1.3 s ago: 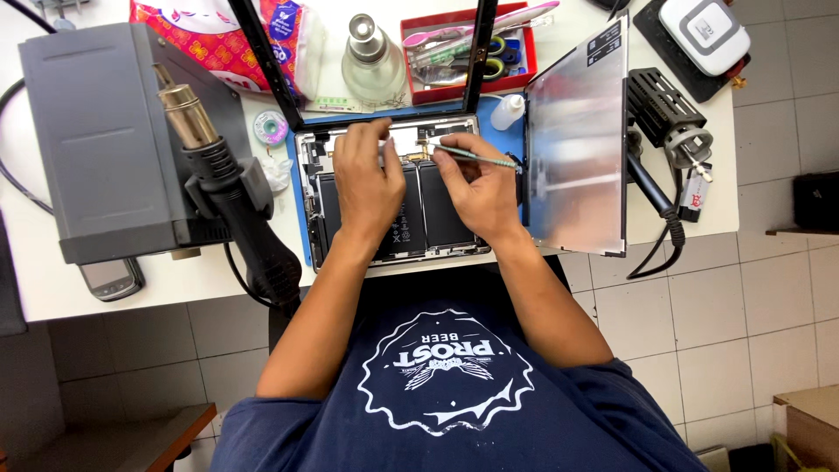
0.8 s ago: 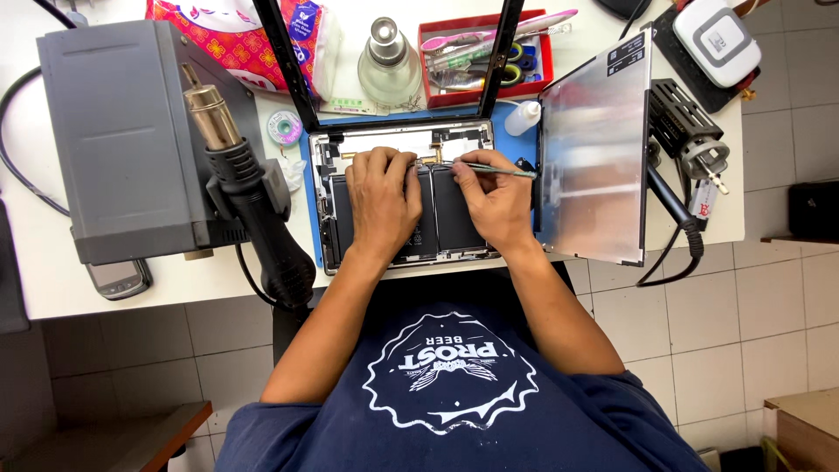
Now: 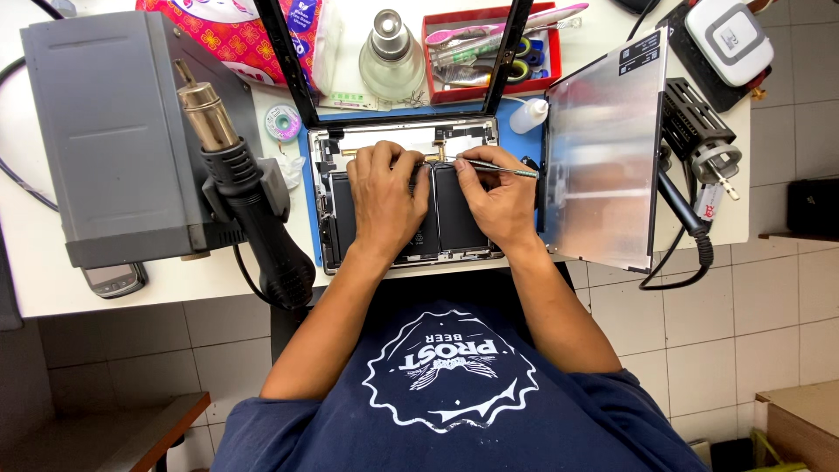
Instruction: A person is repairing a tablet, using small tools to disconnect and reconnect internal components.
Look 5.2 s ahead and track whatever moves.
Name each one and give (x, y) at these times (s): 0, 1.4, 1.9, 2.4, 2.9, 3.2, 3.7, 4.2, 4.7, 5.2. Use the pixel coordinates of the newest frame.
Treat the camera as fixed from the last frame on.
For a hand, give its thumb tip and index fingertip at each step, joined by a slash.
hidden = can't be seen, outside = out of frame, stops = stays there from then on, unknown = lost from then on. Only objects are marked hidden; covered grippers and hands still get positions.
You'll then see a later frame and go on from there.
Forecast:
green-handled metal tweezers: (493, 167) (491, 161) (493, 160) (503, 159) (489, 177) (473, 204) (493, 186) (482, 206) (470, 169) (465, 168)
left hand: (423, 171)/(420, 167) (440, 188)/(423, 184) (437, 181)/(428, 189) (443, 188)/(436, 187) (417, 187)/(420, 171) (417, 197)/(424, 188) (465, 256)/(437, 196) (463, 249)/(407, 169) (447, 236)/(394, 166) (451, 231)/(402, 167)
right hand: (459, 160)/(462, 158) (457, 161)/(459, 153) (459, 159)/(461, 152) (482, 150)/(478, 141) (452, 179)/(453, 165) (448, 228)/(437, 201) (448, 200)/(452, 167) (433, 224)/(456, 163) (430, 268)/(449, 164) (429, 270)/(448, 166)

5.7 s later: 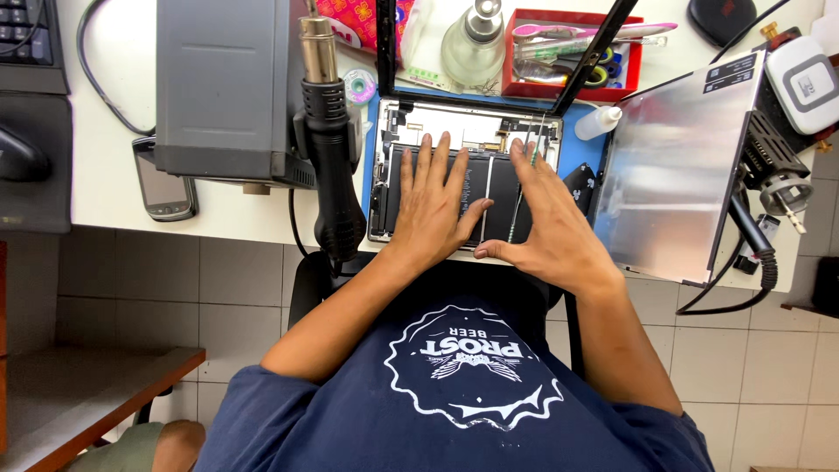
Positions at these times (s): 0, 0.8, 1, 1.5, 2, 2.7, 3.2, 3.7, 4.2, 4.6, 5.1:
green-handled metal tweezers: (527, 160) (482, 135) (489, 114) (477, 89) (485, 98) (473, 90) (482, 81) stops
left hand: (493, 205)/(467, 152) (438, 169)/(444, 142) (431, 165)/(433, 137) (437, 170)/(406, 135) (450, 179)/(408, 132) (412, 153)/(401, 122) (405, 133)/(409, 120) (416, 140)/(414, 123) (419, 140)/(415, 122) (419, 142)/(414, 121) (413, 142)/(407, 119)
right hand: (470, 256)/(512, 144) (460, 126)/(466, 88) (459, 107)/(452, 89) (447, 95)/(443, 90) (457, 105)/(451, 99) (445, 102)/(442, 93) (454, 92)/(450, 87) stops

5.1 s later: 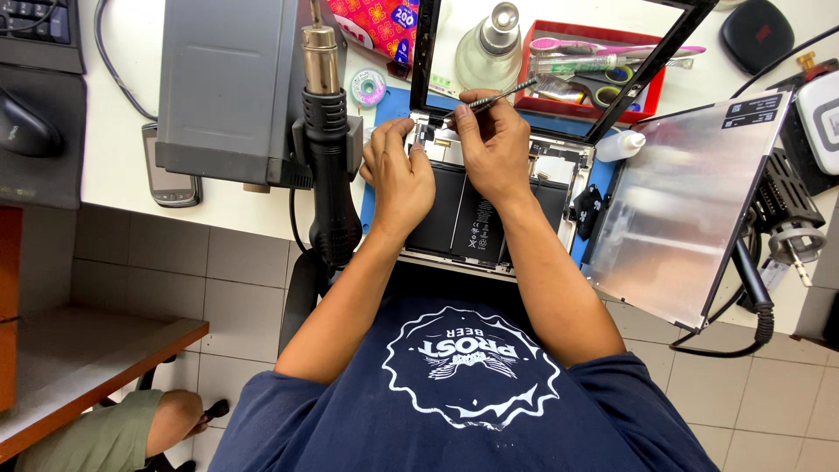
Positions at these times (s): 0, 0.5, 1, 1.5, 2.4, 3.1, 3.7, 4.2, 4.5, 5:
green-handled metal tweezers: (492, 100) (492, 101) (489, 101) (487, 101) (460, 125) (435, 128) (445, 117) (454, 107) (448, 120) (420, 147)
left hand: (418, 152)/(414, 127) (419, 166)/(420, 144) (425, 164)/(418, 145) (415, 160)/(415, 138) (412, 160)/(412, 133) (412, 164)/(413, 138) (415, 165)/(413, 137) (396, 164)/(402, 135) (400, 166)/(405, 144) (381, 167)/(378, 130)
right hand: (463, 107)/(459, 101) (459, 110)/(459, 102) (458, 110)/(458, 103) (461, 107)/(458, 101) (452, 139)/(446, 137) (433, 136)/(433, 139) (439, 131)/(439, 139) (436, 126)/(427, 124) (437, 135)/(421, 118) (420, 158)/(409, 140)

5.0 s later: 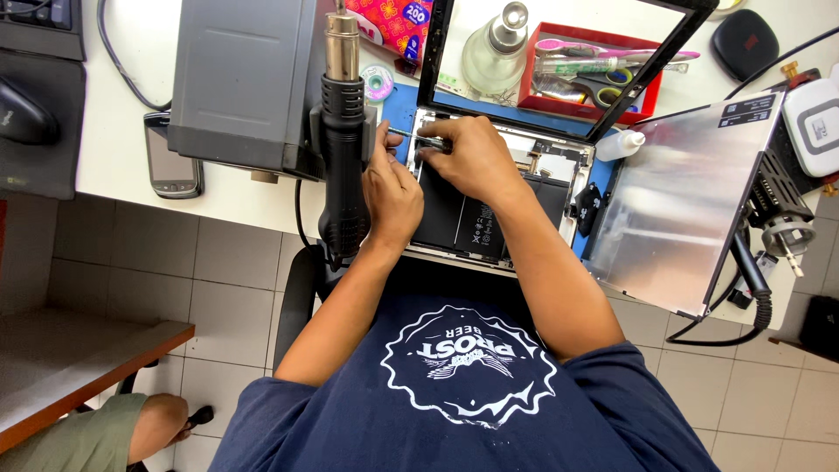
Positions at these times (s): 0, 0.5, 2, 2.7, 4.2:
green-handled metal tweezers: (427, 140) (427, 138) (515, 100) (547, 100) (667, 58)
left hand: (388, 160)/(386, 122) (391, 157)/(389, 125) (426, 134)/(421, 94) (433, 138)/(434, 131) (459, 99)/(424, 45)
right hand: (427, 151)/(417, 134) (416, 150)/(417, 140) (504, 114)/(496, 110) (525, 94)/(520, 95) (642, 47)/(674, 40)

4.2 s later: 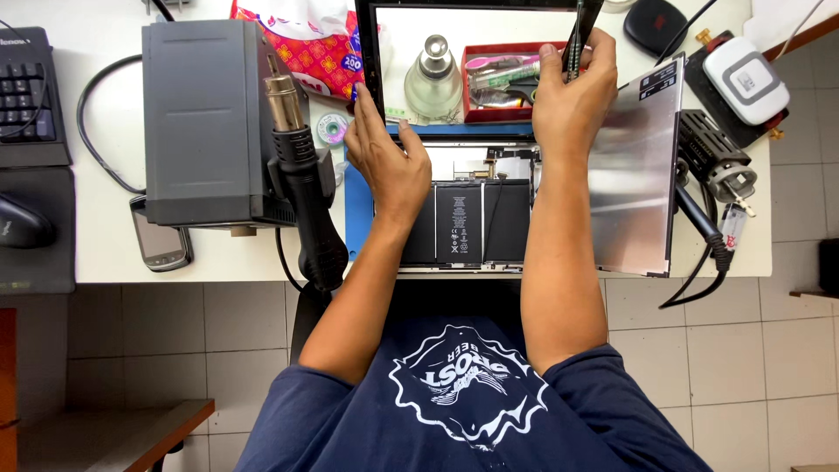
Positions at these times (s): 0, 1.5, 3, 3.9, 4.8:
green-handled metal tweezers: (574, 52) (504, 145) (409, 205) (413, 207) (437, 199)
left hand: (404, 127)/(361, 87) (376, 186)/(366, 162) (362, 190)/(343, 154) (366, 186)/(362, 158) (376, 182)/(382, 172)
right hand: (550, 48)/(576, 36) (477, 167)/(469, 163) (385, 195)/(389, 192) (391, 193)/(395, 199) (414, 186)/(419, 192)

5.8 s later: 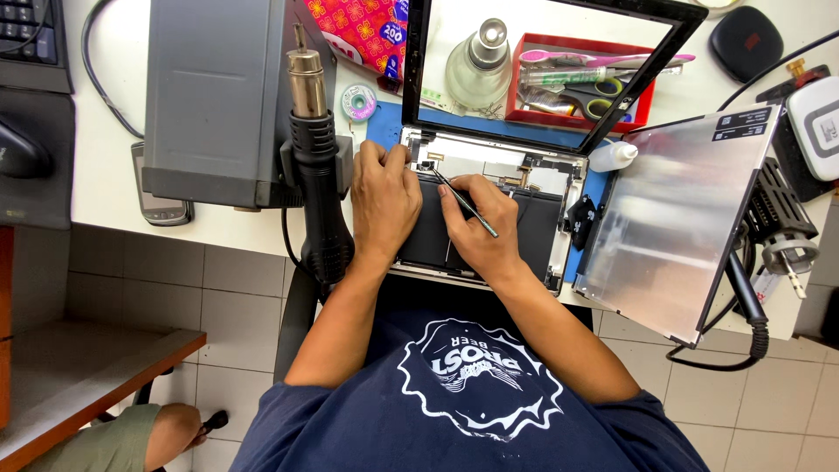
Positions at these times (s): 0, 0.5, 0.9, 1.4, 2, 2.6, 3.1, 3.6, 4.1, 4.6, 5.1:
green-handled metal tweezers: (465, 203) (465, 200) (467, 202) (470, 186) (462, 182) (457, 180) (465, 179) (471, 177) (475, 180) (506, 139) (418, 154)
left hand: (398, 172)/(404, 165) (398, 164)/(404, 165) (395, 169)/(404, 166) (400, 176)/(408, 154) (384, 170)/(385, 126) (383, 170)/(384, 128) (380, 165)/(390, 131) (384, 175)/(400, 164) (413, 170)/(413, 176) (455, 213)/(456, 186) (502, 242)/(487, 203)
right hand: (442, 186)/(447, 189) (442, 184)/(448, 187) (444, 185)/(449, 189) (441, 173)/(448, 164) (437, 172)/(437, 163) (435, 170)/(433, 163) (436, 173)/(436, 164) (440, 171)/(440, 161) (452, 162)/(446, 157) (486, 128)/(469, 122) (404, 178)/(423, 180)

